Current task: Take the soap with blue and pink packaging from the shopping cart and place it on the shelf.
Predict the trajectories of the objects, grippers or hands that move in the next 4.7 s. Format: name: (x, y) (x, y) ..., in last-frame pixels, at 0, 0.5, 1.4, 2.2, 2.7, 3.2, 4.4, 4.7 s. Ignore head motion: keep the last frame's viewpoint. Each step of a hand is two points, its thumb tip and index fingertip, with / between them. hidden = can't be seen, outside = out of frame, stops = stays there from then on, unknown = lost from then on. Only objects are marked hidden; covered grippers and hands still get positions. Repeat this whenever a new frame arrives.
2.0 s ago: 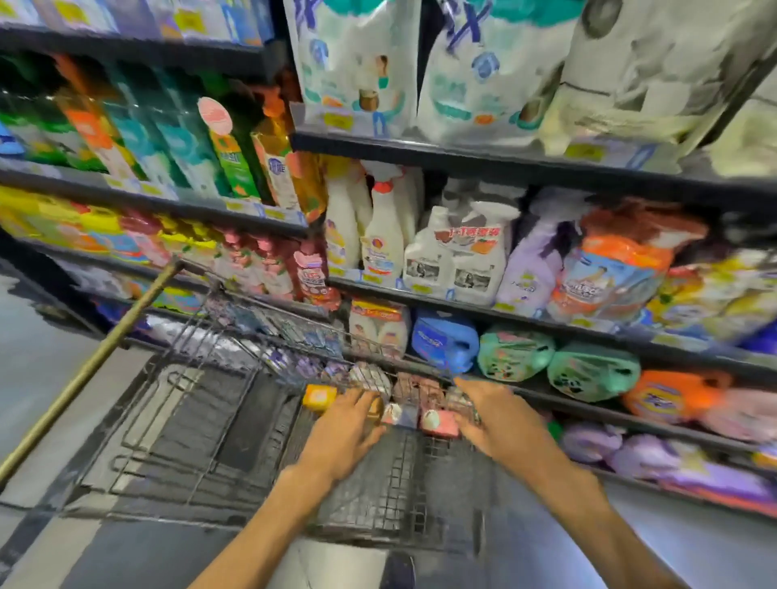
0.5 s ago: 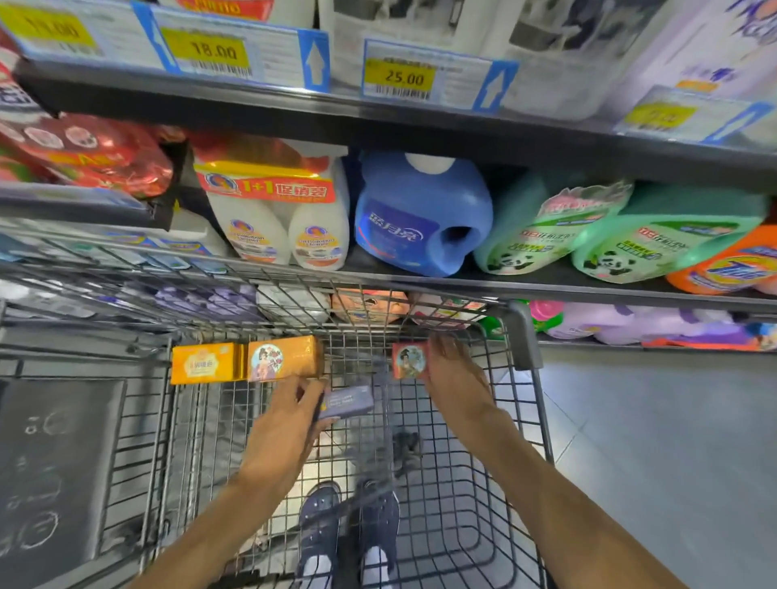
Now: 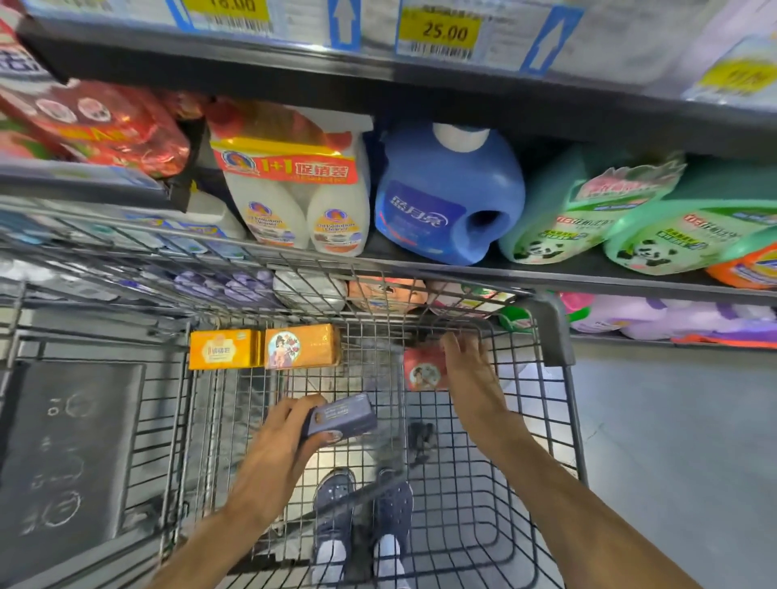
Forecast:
blue soap box: (341, 418) (322, 411) hidden hidden hidden hidden hidden hidden
pink soap box: (426, 369) (435, 394) hidden hidden hidden hidden hidden hidden
left hand: (329, 436)/(325, 405) (301, 446)/(301, 404) unknown
right hand: (453, 390)/(448, 348) (447, 401)/(456, 377) unknown

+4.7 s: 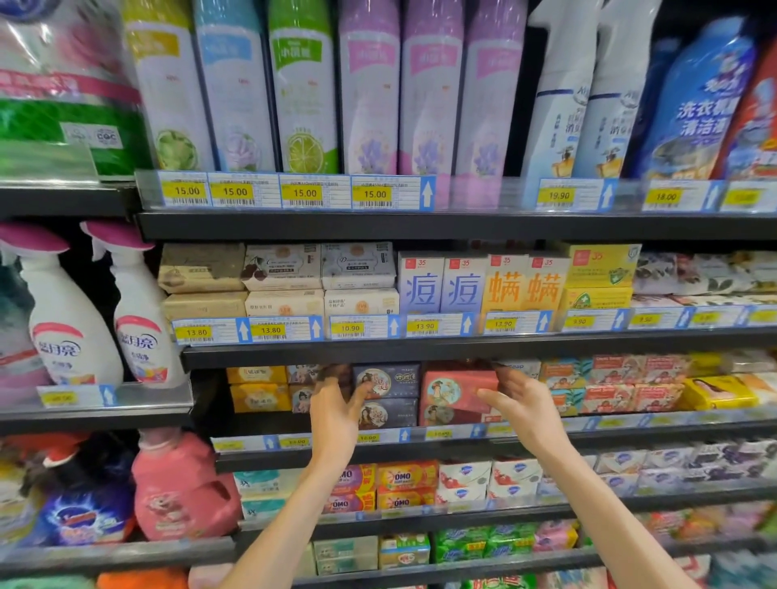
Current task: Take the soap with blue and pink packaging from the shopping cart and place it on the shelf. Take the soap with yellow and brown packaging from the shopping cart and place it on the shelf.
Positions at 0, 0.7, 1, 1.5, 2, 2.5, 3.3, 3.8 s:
left hand: (368, 380)/(352, 386) (365, 381)/(352, 387) (365, 384)/(352, 385) outside/(145, 565) unknown
right hand: (478, 392)/(485, 368) (479, 382)/(488, 363) (478, 384)/(495, 367) (266, 522)/(254, 491) unknown

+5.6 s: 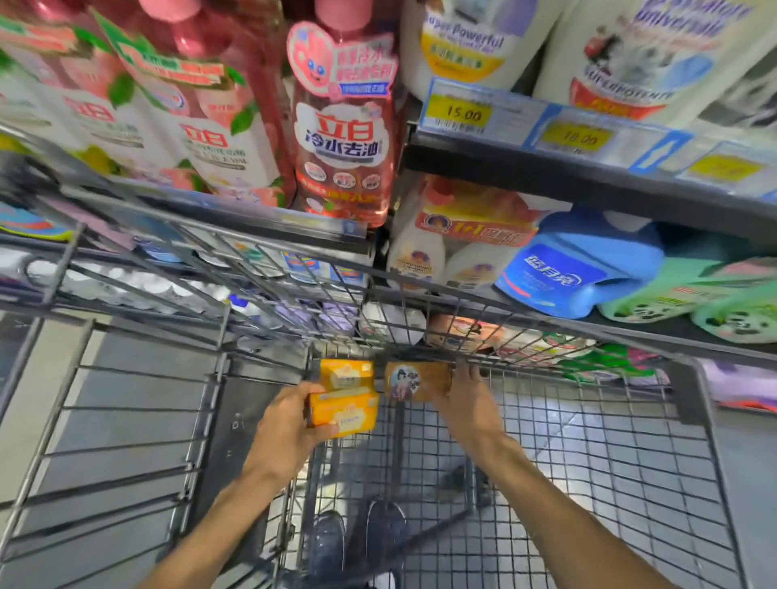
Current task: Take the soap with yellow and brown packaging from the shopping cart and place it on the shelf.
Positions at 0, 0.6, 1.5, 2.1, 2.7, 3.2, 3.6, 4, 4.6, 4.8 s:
brown soap box: (416, 380) (422, 395) hidden hidden hidden hidden hidden hidden hidden hidden
left hand: (334, 430)/(326, 391) (330, 440)/(322, 406) unknown
right hand: (423, 382)/(456, 360) (440, 403)/(445, 387) unknown

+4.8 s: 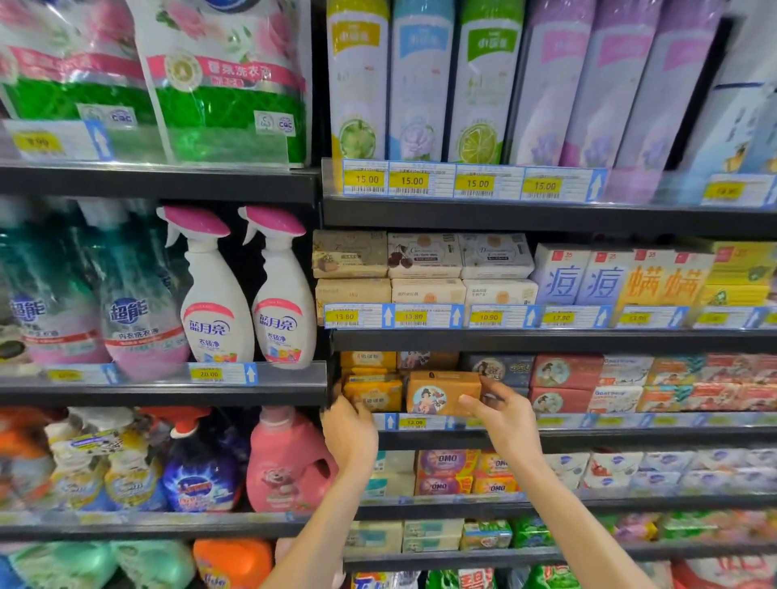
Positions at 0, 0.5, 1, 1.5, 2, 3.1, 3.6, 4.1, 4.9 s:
yellow soap box: (373, 393) (369, 395) (364, 395) (364, 395) (365, 392) (368, 420) hidden hidden hidden
brown soap box: (443, 395) (431, 397) (427, 399) (427, 398) (427, 393) (429, 425) hidden hidden hidden
left hand: (354, 400)/(345, 386) (360, 397)/(343, 385) (368, 417)/(346, 390) (392, 434)/(383, 411) (398, 425)/(378, 408) outside unknown
right hand: (462, 395)/(479, 377) (455, 399)/(469, 382) (449, 404)/(465, 399) (417, 420)/(417, 412) (407, 413)/(421, 412) outside unknown

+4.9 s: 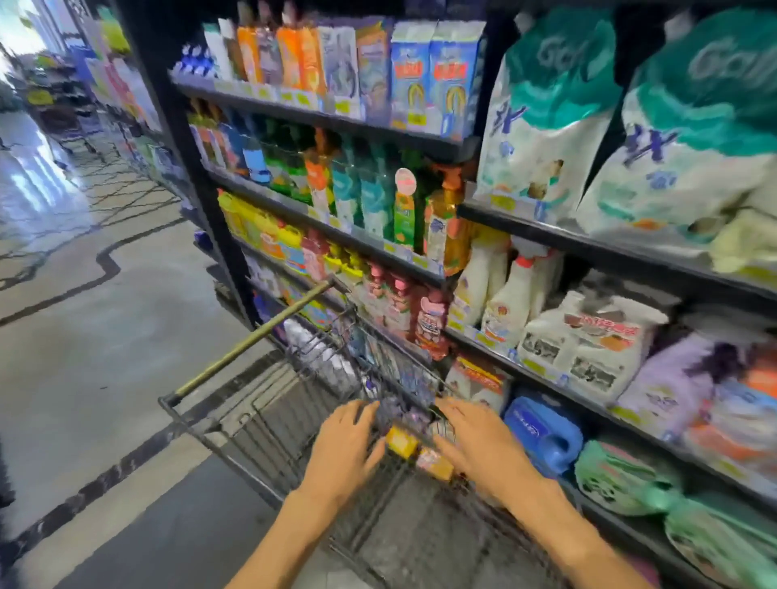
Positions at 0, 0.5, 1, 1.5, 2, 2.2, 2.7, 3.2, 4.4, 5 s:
yellow soap box: (402, 442) (402, 442) (402, 442) (392, 455) (387, 454) (393, 443) (459, 416) outside hidden hidden
brown soap box: (435, 464) (435, 464) (435, 464) (434, 463) (432, 470) (436, 471) (531, 508) outside hidden hidden
left hand: (388, 439)/(373, 414) (382, 430)/(383, 418) (387, 438)/(399, 428) (379, 454)/(384, 447) (378, 460)/(381, 446) (382, 451)/(386, 436) (447, 421)/(458, 389) outside unknown
right hand: (433, 435)/(436, 395) (437, 458)/(446, 440) (436, 481)/(445, 468) (437, 464)/(448, 453) (429, 470)/(444, 459) (436, 473)/(446, 459) (548, 542)/(560, 525) unknown

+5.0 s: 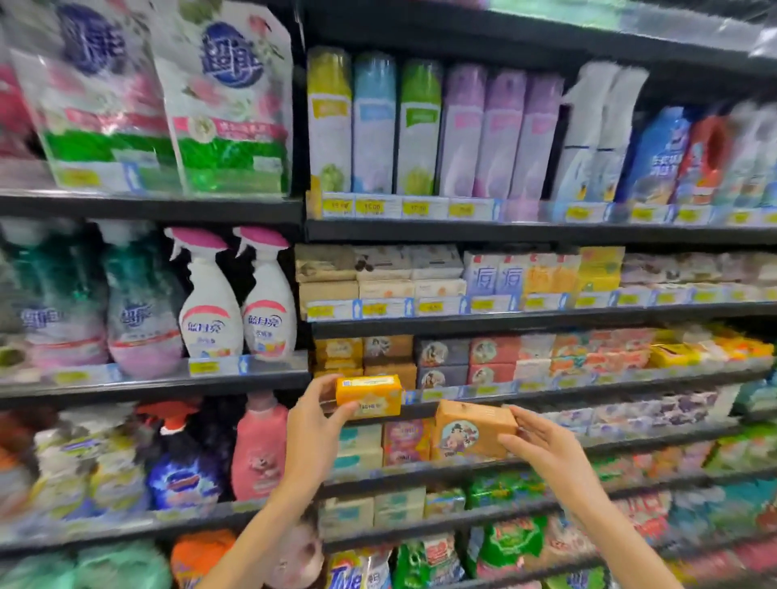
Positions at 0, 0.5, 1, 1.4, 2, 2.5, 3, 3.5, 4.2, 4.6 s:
yellow soap box: (369, 396) (362, 360) (355, 353) (351, 354) (339, 355) stops
brown soap box: (474, 431) (458, 401) (426, 373) (405, 363) (394, 357) stops
left hand: (357, 402)/(345, 377) (353, 364)/(343, 348) (348, 365)/(330, 350) (353, 388)/(357, 357) (353, 392)/(352, 368) (358, 398)/(358, 377) (384, 401)/(384, 385) (383, 391)/(382, 368) (360, 398)/(355, 382) (357, 400)/(351, 382)
right hand: (502, 441)/(506, 409) (483, 407)/(485, 381) (448, 375)/(452, 355) (424, 361)/(432, 344) (413, 356)/(420, 346) (410, 360)/(421, 344) (396, 399)/(399, 385) (401, 380)/(397, 368) (392, 394)/(390, 386) (385, 395)/(380, 383)

